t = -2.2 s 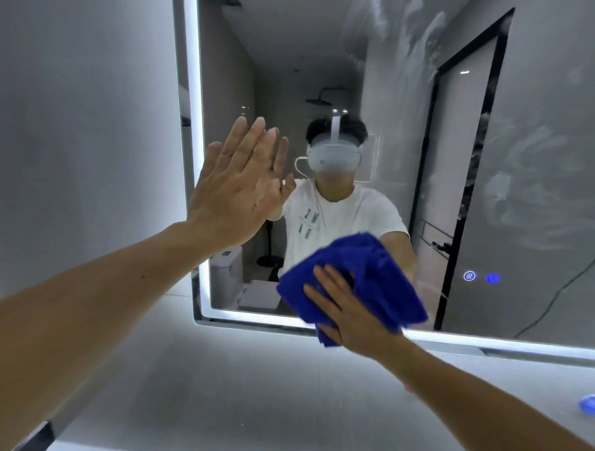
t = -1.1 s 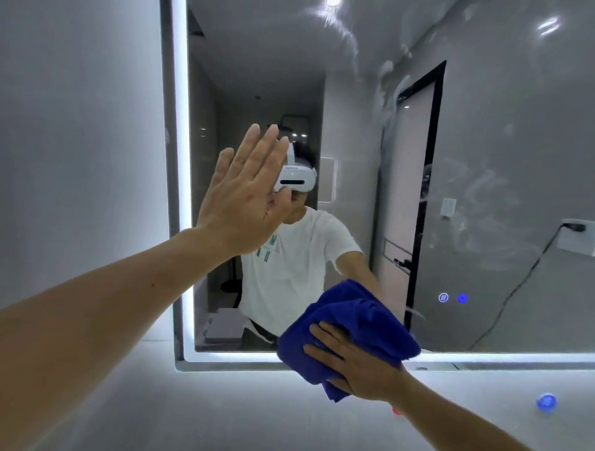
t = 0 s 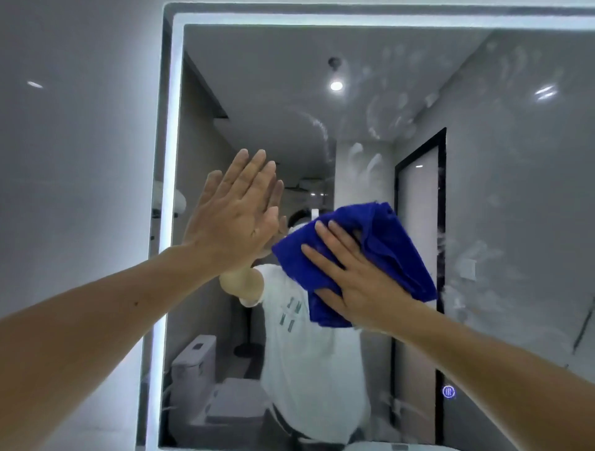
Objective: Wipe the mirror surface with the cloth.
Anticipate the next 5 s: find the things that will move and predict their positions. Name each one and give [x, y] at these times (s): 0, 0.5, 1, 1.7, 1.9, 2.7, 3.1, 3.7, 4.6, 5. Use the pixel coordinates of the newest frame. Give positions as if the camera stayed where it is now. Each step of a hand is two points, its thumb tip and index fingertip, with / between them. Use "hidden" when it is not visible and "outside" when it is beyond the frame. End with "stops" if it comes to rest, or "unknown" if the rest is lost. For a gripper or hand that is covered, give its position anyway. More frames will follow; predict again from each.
blue cleaning cloth: [355, 262] [355, 108] [345, 152] [340, 124] [356, 61] [392, 118] [404, 52] [396, 164] [407, 210] [413, 175]
left hand: [272, 206]/[267, 161] [254, 151]/[254, 102] [260, 136]/[258, 90] [263, 90]/[259, 43] [275, 97]/[271, 46] [307, 92]/[303, 39] [306, 92]/[303, 39] [324, 122]/[320, 74] [321, 155]/[316, 111] [320, 178]/[311, 134]
right hand: [318, 281]/[308, 241] [309, 105]/[323, 63] [304, 161]/[302, 118] [298, 138]/[297, 93] [317, 54]/[325, 13] [350, 136]/[347, 89] [361, 45]/[376, 1] [358, 188]/[346, 144] [373, 238]/[355, 199] [368, 195]/[368, 150]

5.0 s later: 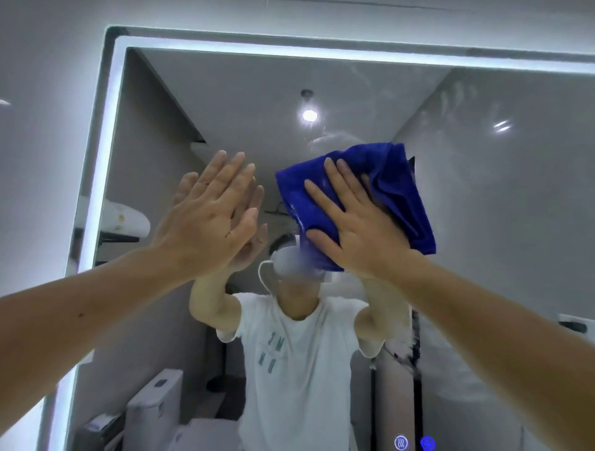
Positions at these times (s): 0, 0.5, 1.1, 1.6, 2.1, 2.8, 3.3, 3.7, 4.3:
blue cleaning cloth: [356, 205] [341, 387] [349, 338] [358, 181] [342, 158] [375, 100] [401, 129] [392, 191] [382, 236]
left hand: [252, 207]/[248, 161] [260, 228]/[256, 178] [270, 223]/[264, 171] [270, 207]/[266, 160] [259, 142]/[256, 91] [281, 124]/[278, 71] [305, 128]/[302, 74] [317, 152]/[311, 102] [296, 234]/[283, 180]
right hand: [311, 225]/[312, 179] [312, 437]/[285, 392] [311, 380]/[295, 329] [319, 203]/[308, 162] [292, 173]/[296, 123] [329, 98]/[342, 56] [366, 137]/[366, 90] [346, 206]/[347, 160] [344, 260]/[333, 216]

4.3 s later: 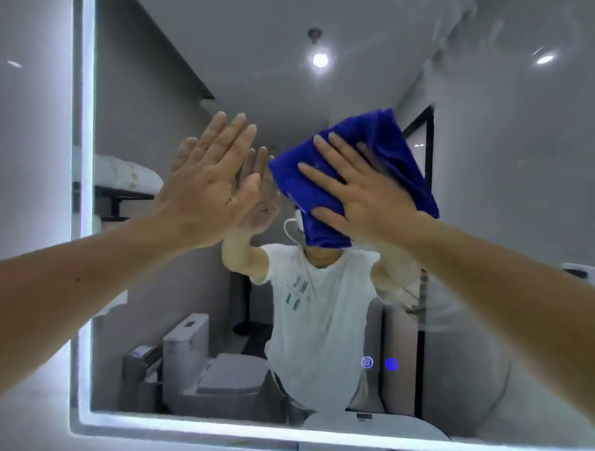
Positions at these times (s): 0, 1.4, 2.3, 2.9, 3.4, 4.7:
blue cleaning cloth: [354, 179] [288, 405] [294, 437] [434, 442] [303, 400] [382, 275]
left hand: [254, 173]/[248, 122] [214, 348]/[217, 296] [227, 351]/[230, 301] [248, 353]/[251, 302] [248, 335]/[243, 283] [288, 286]/[279, 233]
right hand: [316, 203]/[306, 160] [254, 422]/[256, 378] outside/[265, 408] [394, 447]/[406, 400] [268, 430]/[260, 386] [334, 288]/[334, 245]

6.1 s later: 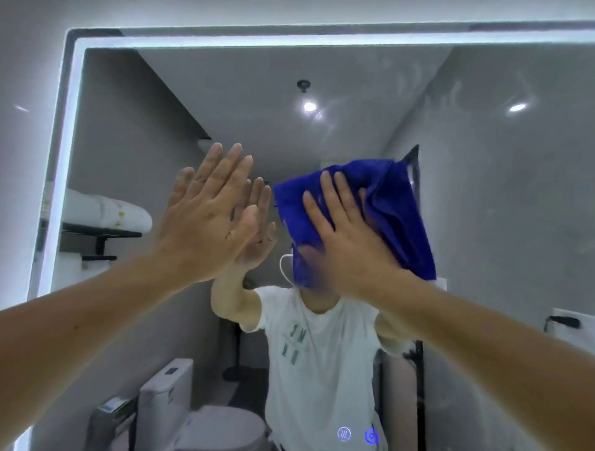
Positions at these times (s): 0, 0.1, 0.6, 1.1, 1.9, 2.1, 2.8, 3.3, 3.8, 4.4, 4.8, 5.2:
blue cleaning cloth: [357, 224] [353, 267] [349, 144] [388, 159] [337, 135] [389, 118] [358, 110] [402, 111] [467, 52] [460, 199] [473, 73] [451, 182]
left hand: [253, 205]/[245, 155] [248, 207]/[242, 157] [221, 198]/[221, 148] [244, 166]/[242, 118] [265, 104]/[254, 50] [266, 102]/[258, 50] [259, 116]/[249, 62] [290, 116]/[281, 63] [335, 125]/[325, 73] [364, 119]/[350, 70] [375, 133]/[364, 84] [374, 146]/[358, 100]
right hand: [303, 239]/[311, 192] [308, 291]/[301, 246] [297, 138]/[328, 100] [358, 190]/[340, 153] [307, 176]/[280, 139] [363, 150]/[337, 118] [321, 132]/[307, 90] [354, 119]/[357, 71] [423, 39]/[431, 3] [415, 236]/[400, 188] [427, 64]/[439, 22] [396, 201]/[393, 154]

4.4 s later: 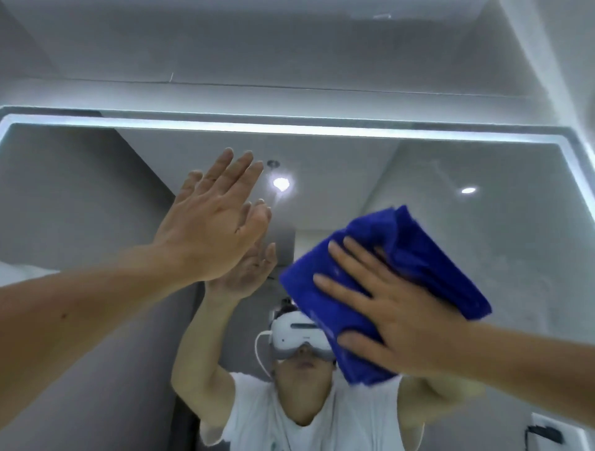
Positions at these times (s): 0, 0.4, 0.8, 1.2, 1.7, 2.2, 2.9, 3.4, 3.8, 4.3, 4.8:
blue cleaning cloth: [383, 290] [393, 163] [372, 269] [379, 336] outside outside outside outside outside [342, 398] outside
left hand: [263, 203]/[259, 155] [276, 217]/[273, 168] [271, 231]/[266, 183] [238, 330]/[235, 269] [214, 384]/[214, 314] outside/[217, 370] outside/[206, 416] outside/[172, 399] outside/[122, 386] outside/[124, 371] outside/[195, 362]
right hand: [338, 334]/[319, 275] [349, 153]/[358, 120] [314, 291]/[312, 238] [335, 376]/[310, 318] outside/[307, 415] outside/[325, 406] outside outside/[325, 419] outside [300, 415]/[294, 364] outside

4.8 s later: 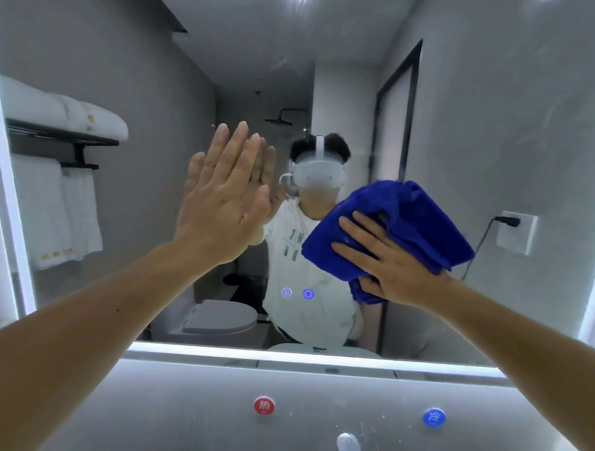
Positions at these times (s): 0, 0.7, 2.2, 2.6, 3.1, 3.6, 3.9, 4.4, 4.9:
blue cleaning cloth: [387, 238] [258, 242] [422, 213] [412, 308] [434, 272] [378, 210] [295, 231] [325, 202] [381, 251]
left hand: [261, 185]/[251, 134] [186, 184]/[171, 130] [323, 187]/[307, 144] [352, 203]/[339, 154] [320, 206]/[304, 164] [268, 196]/[254, 154] [209, 216]/[193, 174] [185, 211]/[167, 165] [264, 193]/[250, 154]
right hand: [354, 262]/[333, 236] [229, 271]/[210, 245] [375, 226]/[384, 184] [390, 331]/[368, 307] [396, 284]/[398, 248] [338, 222]/[338, 185] [259, 256]/[246, 221] [296, 227]/[279, 199] [351, 275]/[338, 244]

